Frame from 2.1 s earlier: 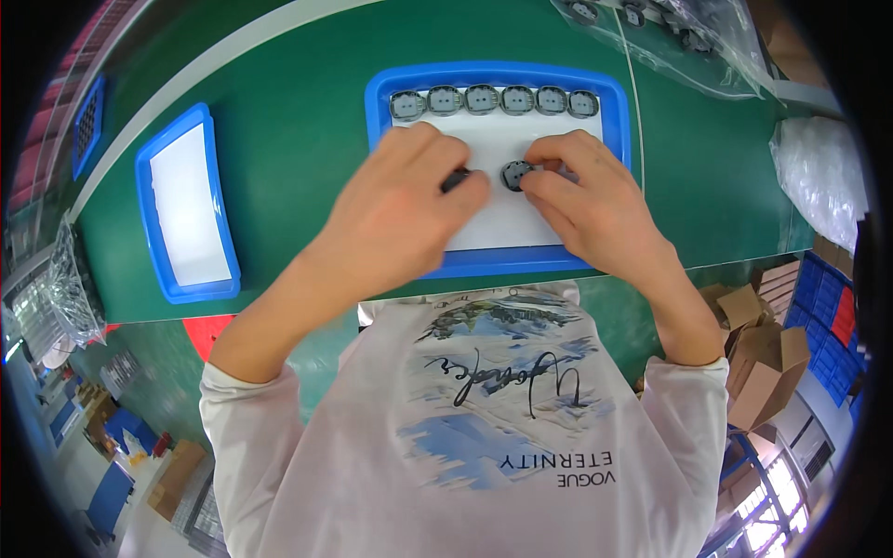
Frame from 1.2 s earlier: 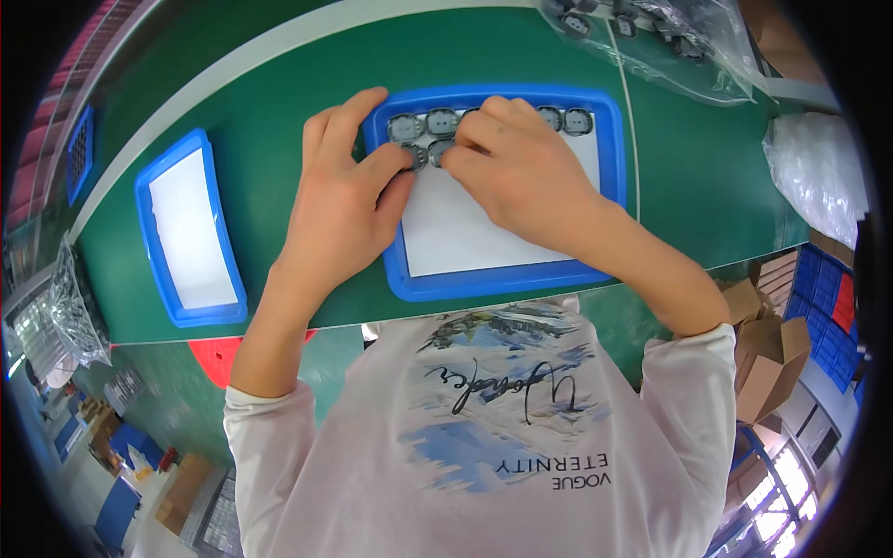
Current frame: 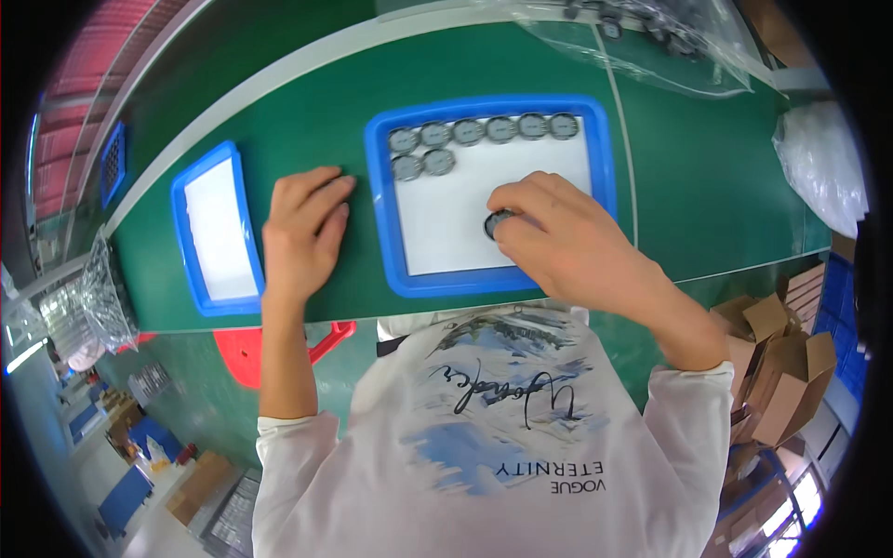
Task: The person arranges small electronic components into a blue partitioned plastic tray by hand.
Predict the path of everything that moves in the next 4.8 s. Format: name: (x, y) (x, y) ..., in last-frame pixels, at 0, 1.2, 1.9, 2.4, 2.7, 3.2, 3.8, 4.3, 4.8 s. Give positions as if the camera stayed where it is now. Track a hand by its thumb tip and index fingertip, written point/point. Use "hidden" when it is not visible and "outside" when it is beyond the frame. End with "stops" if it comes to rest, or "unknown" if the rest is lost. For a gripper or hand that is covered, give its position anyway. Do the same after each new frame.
gray oval component: (498, 225) (444, 188) stops
gray oval component: hidden hidden (345, 238) (423, 217) stops
gray oval component: hidden hidden hidden (616, 147) (451, 226) (447, 220) stops
gray oval component: hidden hidden hidden hidden hidden hidden hidden (658, 149) (545, 225)
left hand: (343, 206)/(350, 177) (380, 216)/(382, 193) (347, 255)/(338, 241) (415, 240)/(415, 230) (407, 241)/(405, 222) (508, 82)/(512, 60) (540, 14)/(513, 13) (487, 16)/(485, 21) (349, 257)/(346, 249)
right hand: (519, 243)/(514, 236) (487, 186)/(481, 171) (648, 90)/(658, 80) (617, 171)/(626, 148) (466, 249)/(466, 233) (466, 240)/(460, 220) (608, 29)/(619, 25) (658, 158)/(669, 146) (550, 254)/(559, 237)

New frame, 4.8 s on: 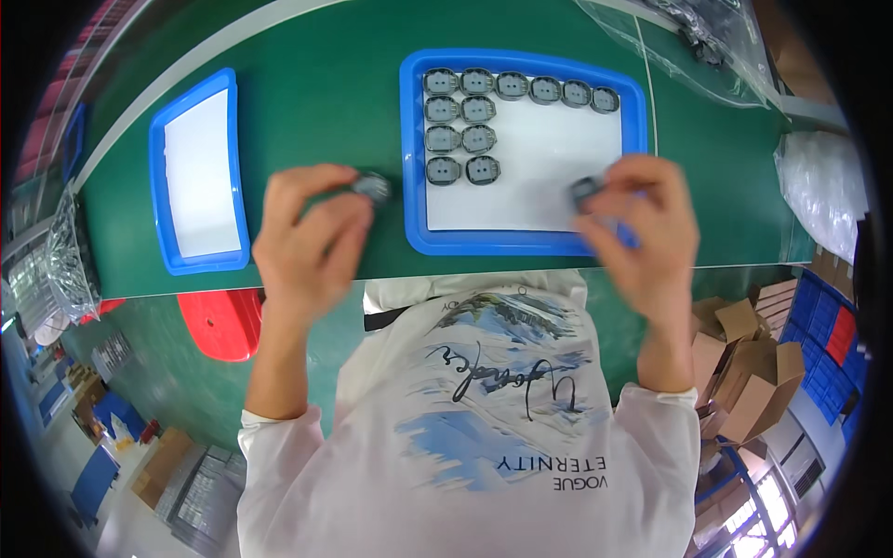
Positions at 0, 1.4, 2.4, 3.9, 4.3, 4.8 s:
gray oval component: (371, 188) (444, 202) stops
gray oval component: (586, 193) (478, 201) stops
gray oval component: hidden (712, 71) (557, 137) (541, 118) stops
gray oval component: hidden hidden hidden (315, 89) (523, 150) (509, 146)
gray oval component: hidden hidden hidden (678, 137) (560, 156) (538, 149)
left hand: (355, 209)/(356, 198) (646, 9)/outside (507, 135)/(506, 119) (316, 111)/(308, 101) (501, 171)/(510, 159) (503, 164)/(506, 153)
right hand: (580, 224)/(596, 207) (732, 93)/(730, 77) (575, 162)/(573, 152) (679, 155)/(680, 143) (573, 182)/(572, 169) (560, 170)/(560, 165)

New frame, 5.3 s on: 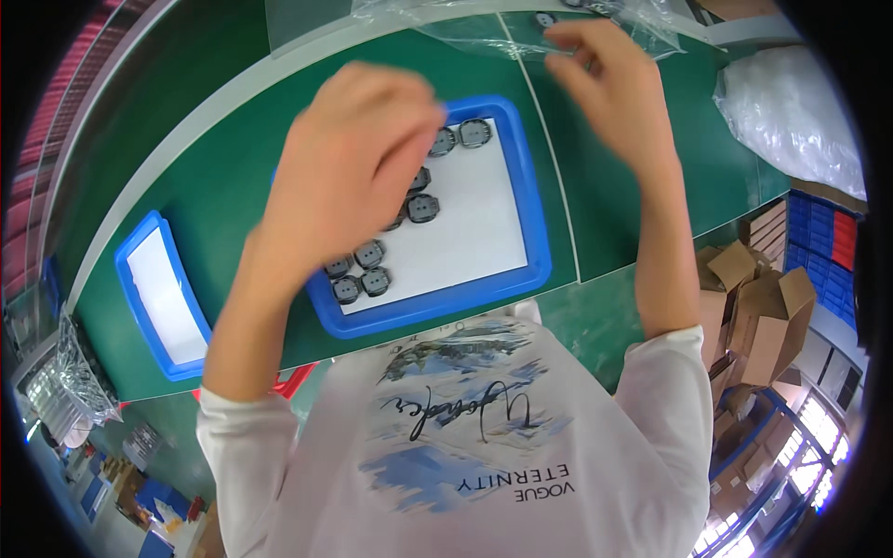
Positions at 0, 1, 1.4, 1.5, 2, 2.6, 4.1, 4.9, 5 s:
gray oval component: hidden hidden (413, 252) (406, 247) (395, 244) stops
gray oval component: hidden (536, 185) (446, 242) (439, 240) (430, 235) stops
left hand: (425, 141)/(428, 129) (448, 88)/(447, 77) (405, 275)/(408, 265) (402, 271)/(403, 261) (356, 242)/(351, 231) (342, 235)/(358, 221) (367, 287)/(335, 233) (386, 285)/(349, 222) (386, 286)/(349, 221)
right hand: (543, 66)/(547, 45) (547, 204)/(550, 190) (479, 255)/(471, 250) (473, 256)/(464, 249) (468, 238)/(459, 225) (480, 235)/(472, 217) (405, 195)/(384, 181) (386, 298)/(376, 254) (390, 293)/(375, 245)

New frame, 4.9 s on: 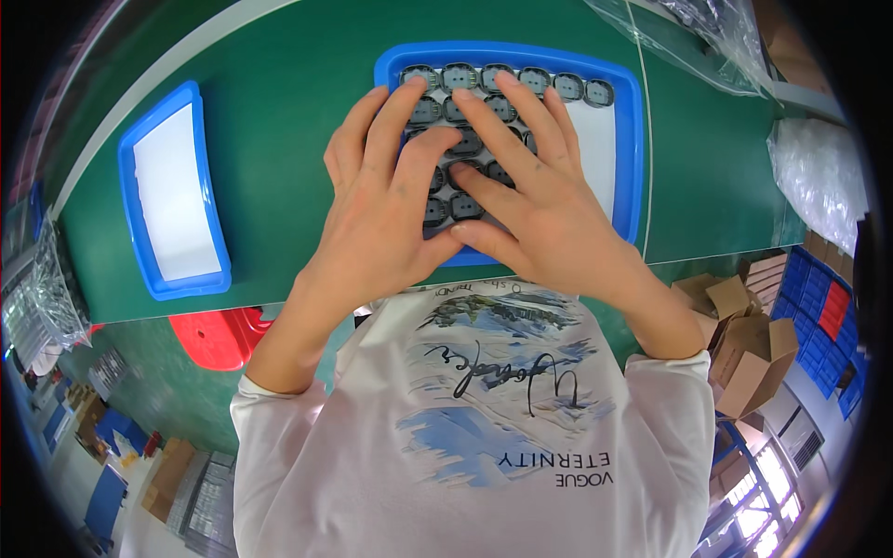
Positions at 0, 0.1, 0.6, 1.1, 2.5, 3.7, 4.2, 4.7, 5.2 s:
gray oval component: hidden hidden hidden hidden hidden (272, 150) (281, 170) (505, 212) (504, 205)
gray oval component: hidden hidden hidden hidden hidden (688, 136) (685, 141) (549, 211) (533, 203)
clear plastic bag of components: (698, 35) (698, 35) (698, 35) (698, 35) outside (689, 50) stops
left hand: (461, 219)/(454, 135) (460, 220)/(455, 134) (478, 221)/(508, 166) (481, 189)/(505, 126) (628, 20)/(669, 18) (292, 150)/(274, 120) (282, 182)/(273, 155) (493, 232)/(495, 225) (487, 229)/(492, 214)
right hand: (466, 232)/(467, 181) (475, 226)/(471, 169) (531, 207)/(560, 151) (514, 178)/(553, 116) (654, 82)/(673, 48) (683, 150)/(689, 142) (687, 157)/(689, 146) (559, 231)/(562, 227) (540, 228)/(543, 216)

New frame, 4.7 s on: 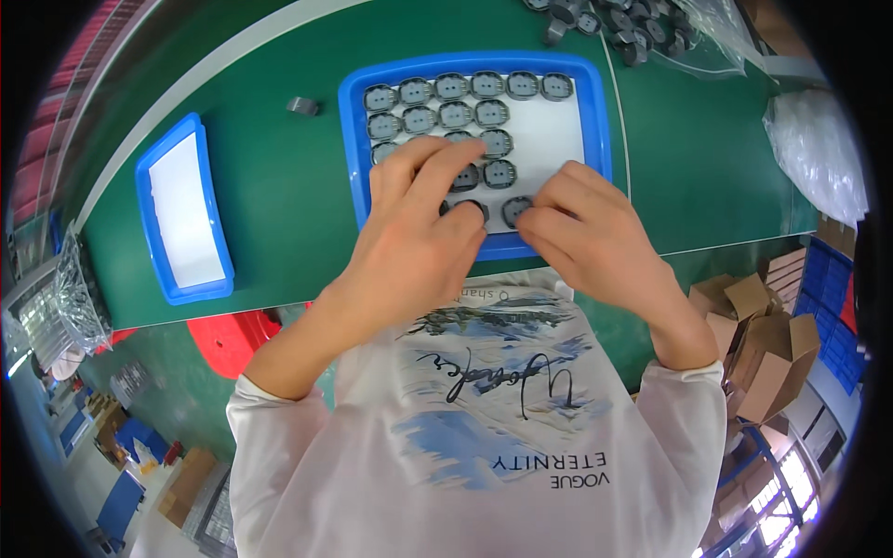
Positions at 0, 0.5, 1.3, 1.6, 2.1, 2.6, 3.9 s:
gray oval component: (303, 106) (303, 106) (291, 167) (283, 170) (545, 117) (529, 115) (526, 112)
gray oval component: hidden hidden (669, 121) (643, 170) (613, 137) (552, 115) (561, 114)
left hand: (467, 235)/(465, 227) (462, 233)/(464, 218) (297, 189)/(293, 170) (280, 188)/(279, 175) (525, 144)/(526, 142) (518, 136)/(521, 124) (298, 153)/(285, 142)
right hand: (534, 230)/(535, 226) (516, 229)/(515, 217) (667, 121)/(665, 106) (653, 186)/(662, 167) (631, 156)/(635, 144) (573, 136)/(576, 129) (714, 108)/(717, 94)

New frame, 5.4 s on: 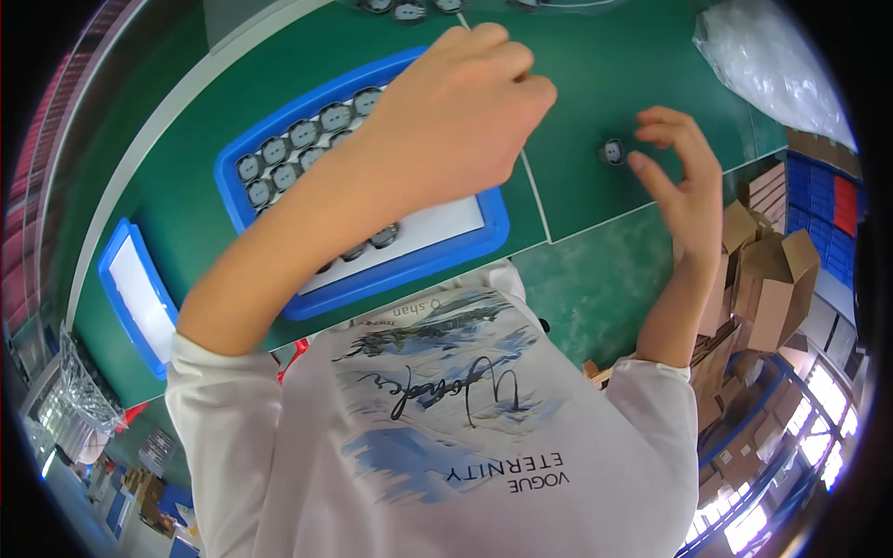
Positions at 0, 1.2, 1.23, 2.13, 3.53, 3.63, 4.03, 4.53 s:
gray oval component: (613, 151) (451, 183) (449, 181) (442, 175) stops
gray oval component: hidden hidden hidden (475, 2) (459, 205) stops
left hand: (503, 120)/(521, 101) (411, 209)/(410, 205) (410, 205)/(408, 201) (408, 11)/(406, 1) (417, 241)/(416, 239) (417, 241)/(419, 224) (414, 237)/(417, 226) (230, 260)/(211, 217)
right hand: (634, 157)/(637, 128) (484, 202)/(479, 197) (479, 202)/(474, 198) (468, 21)/outside (487, 223)/(482, 217) (482, 221)/(478, 214) (478, 219)/(476, 214) (502, 178)/(490, 131)

